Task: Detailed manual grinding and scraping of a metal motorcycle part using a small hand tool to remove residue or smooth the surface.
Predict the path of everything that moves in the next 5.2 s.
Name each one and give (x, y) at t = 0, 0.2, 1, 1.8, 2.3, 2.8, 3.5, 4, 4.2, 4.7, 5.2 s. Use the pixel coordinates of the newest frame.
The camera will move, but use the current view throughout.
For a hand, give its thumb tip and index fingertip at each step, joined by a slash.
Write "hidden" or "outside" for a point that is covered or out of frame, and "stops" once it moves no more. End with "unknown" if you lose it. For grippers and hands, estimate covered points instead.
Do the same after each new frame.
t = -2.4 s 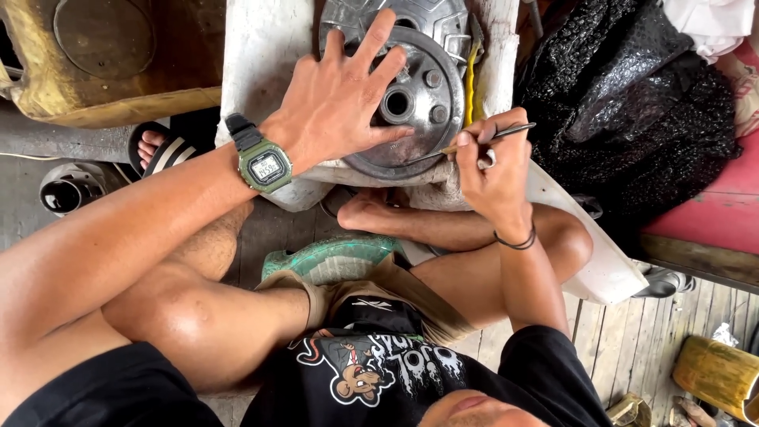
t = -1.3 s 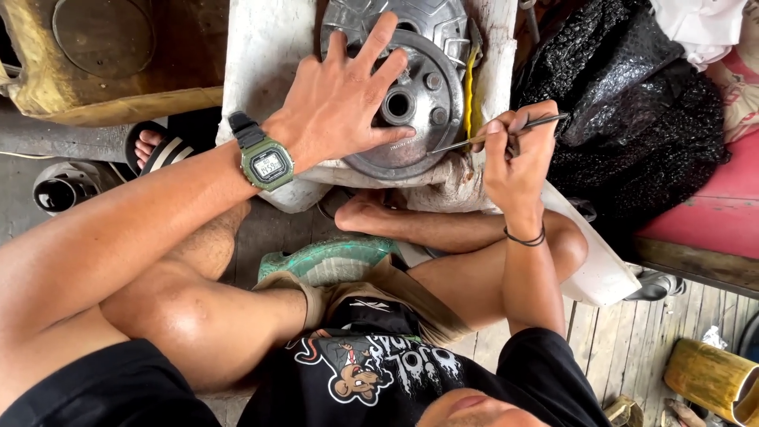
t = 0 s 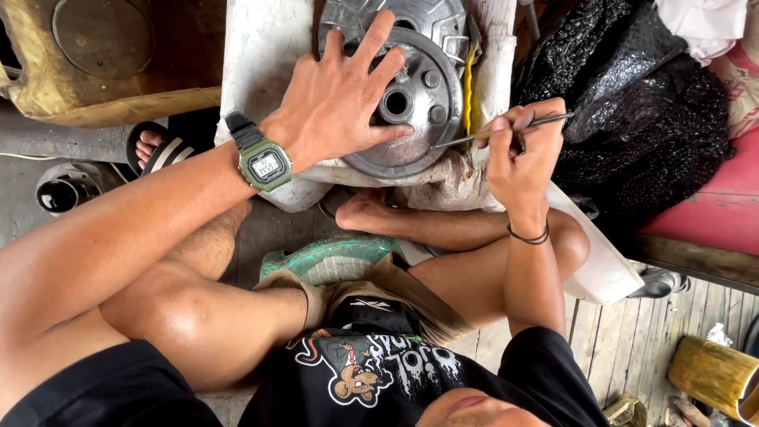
thin metal scraping tool: (503, 130) (479, 140) (496, 133) (465, 144) (463, 143) (461, 145) (475, 141) (474, 142) (499, 133) (493, 135) (489, 136)
right hand: (500, 120)/(515, 122) (480, 130)/(494, 130) (491, 122)/(508, 124) (463, 132)/(479, 139) (464, 133)/(479, 136) (463, 136)/(477, 138) (473, 130)/(485, 135) (471, 131)/(485, 135) (496, 124)/(511, 124) (491, 126)/(506, 127) (487, 126)/(502, 126)

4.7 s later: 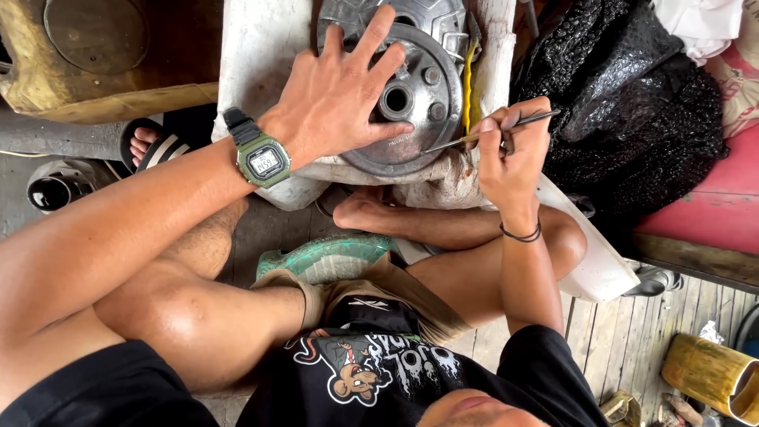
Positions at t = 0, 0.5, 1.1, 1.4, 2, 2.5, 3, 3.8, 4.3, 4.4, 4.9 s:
thin metal scraping tool: (491, 132) (487, 133) (473, 136) (490, 131) (492, 132) (486, 134) (477, 136) (480, 137) (463, 141) (478, 136) (480, 135)
right hand: (489, 122)/(504, 123) (485, 123)/(501, 123) (470, 127)/(485, 129) (485, 121)/(501, 125) (487, 121)/(501, 123) (481, 123)/(497, 122) (473, 125)/(487, 127) (475, 124)/(486, 132) (458, 133)/(479, 132) (472, 128)/(488, 129) (475, 128)/(490, 129)

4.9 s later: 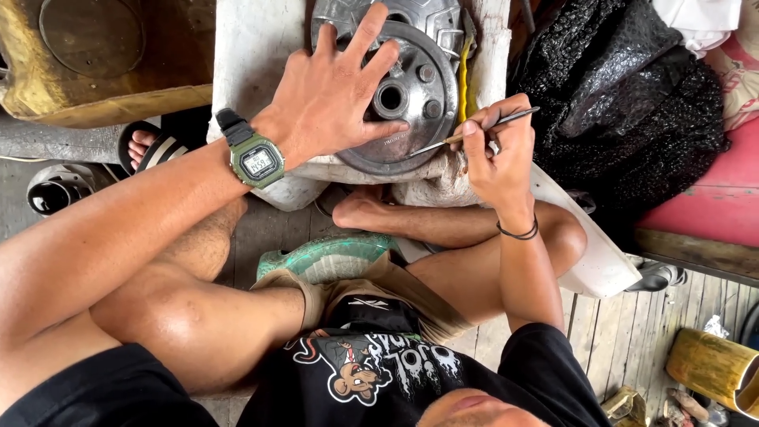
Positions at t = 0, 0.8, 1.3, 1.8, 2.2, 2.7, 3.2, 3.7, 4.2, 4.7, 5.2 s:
thin metal scraping tool: (474, 132) (473, 134) (467, 135) (457, 140) (469, 136) (476, 136) (489, 132) (470, 137) (484, 134) (479, 136) (464, 142)
right hand: (469, 124)/(485, 125) (469, 123)/(478, 133) (466, 127)/(477, 130) (455, 131)/(471, 131) (464, 126)/(476, 130) (473, 125)/(489, 126) (486, 122)/(499, 125) (467, 130)/(484, 130) (480, 124)/(495, 126) (475, 128)/(491, 127) (463, 131)/(479, 133)

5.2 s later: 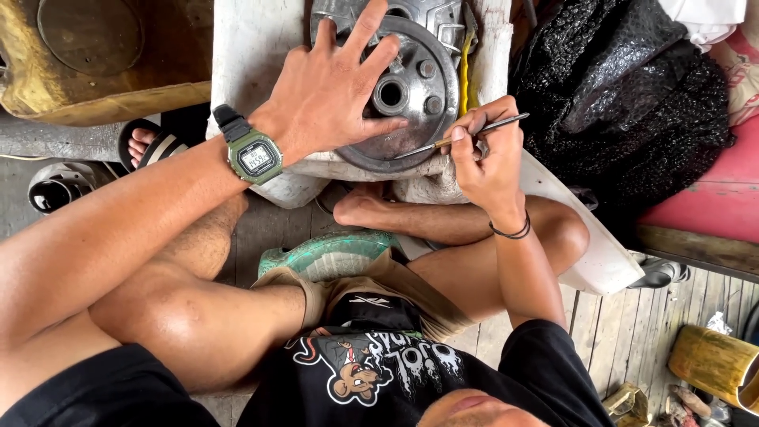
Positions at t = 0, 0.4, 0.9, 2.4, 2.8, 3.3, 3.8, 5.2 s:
thin metal scraping tool: (463, 136) (464, 135) (461, 136) (465, 133) (464, 135) (477, 131) (467, 134) (494, 126)
right hand: (461, 126)/(478, 128) (463, 127)/(480, 126) (460, 126)/(478, 127) (456, 121)/(482, 124) (458, 124)/(481, 127) (473, 120)/(491, 120) (462, 126)/(479, 126) (489, 118)/(503, 117)

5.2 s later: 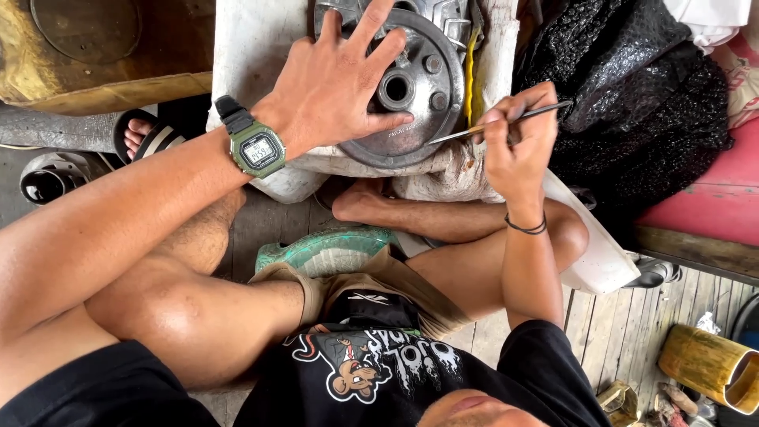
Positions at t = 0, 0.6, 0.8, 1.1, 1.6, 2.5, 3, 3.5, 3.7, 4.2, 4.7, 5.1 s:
thin metal scraping tool: (499, 122) (476, 129) (488, 127) (481, 129) (492, 128) (485, 130) (479, 131) (495, 124) (502, 123) (479, 130) (470, 133) (470, 132)
right hand: (494, 114)/(508, 114) (471, 117)/(486, 122) (482, 114)/(496, 118) (479, 120)/(494, 120) (488, 119)/(504, 116) (481, 121)/(495, 119) (479, 119)/(491, 123) (493, 113)/(507, 113) (495, 109)/(508, 114) (475, 121)/(491, 122) stops

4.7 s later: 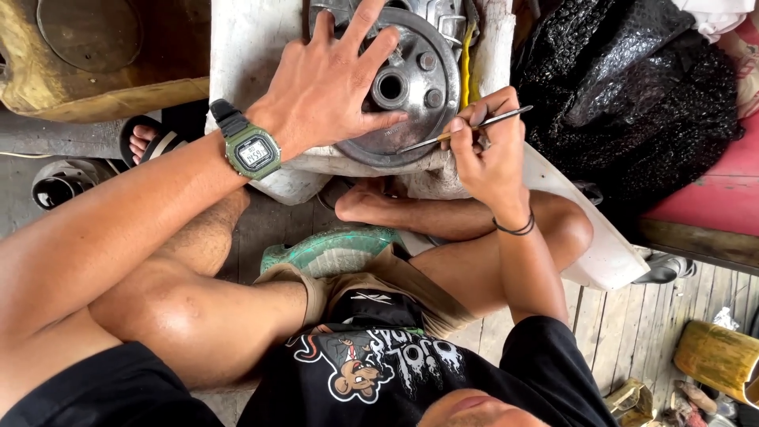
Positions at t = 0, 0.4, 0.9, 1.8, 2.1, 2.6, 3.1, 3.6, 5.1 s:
thin metal scraping tool: (465, 130) (464, 130) (474, 123) (484, 118) (477, 124) (479, 119) (506, 109) (507, 114) (490, 120)
right hand: (466, 117)/(479, 120) (463, 118)/(479, 120) (472, 114)/(483, 114) (484, 111)/(493, 107) (477, 111)/(490, 112) (477, 103)/(493, 103) (499, 96)/(514, 94) (500, 98)/(515, 103) (487, 102)/(502, 104)

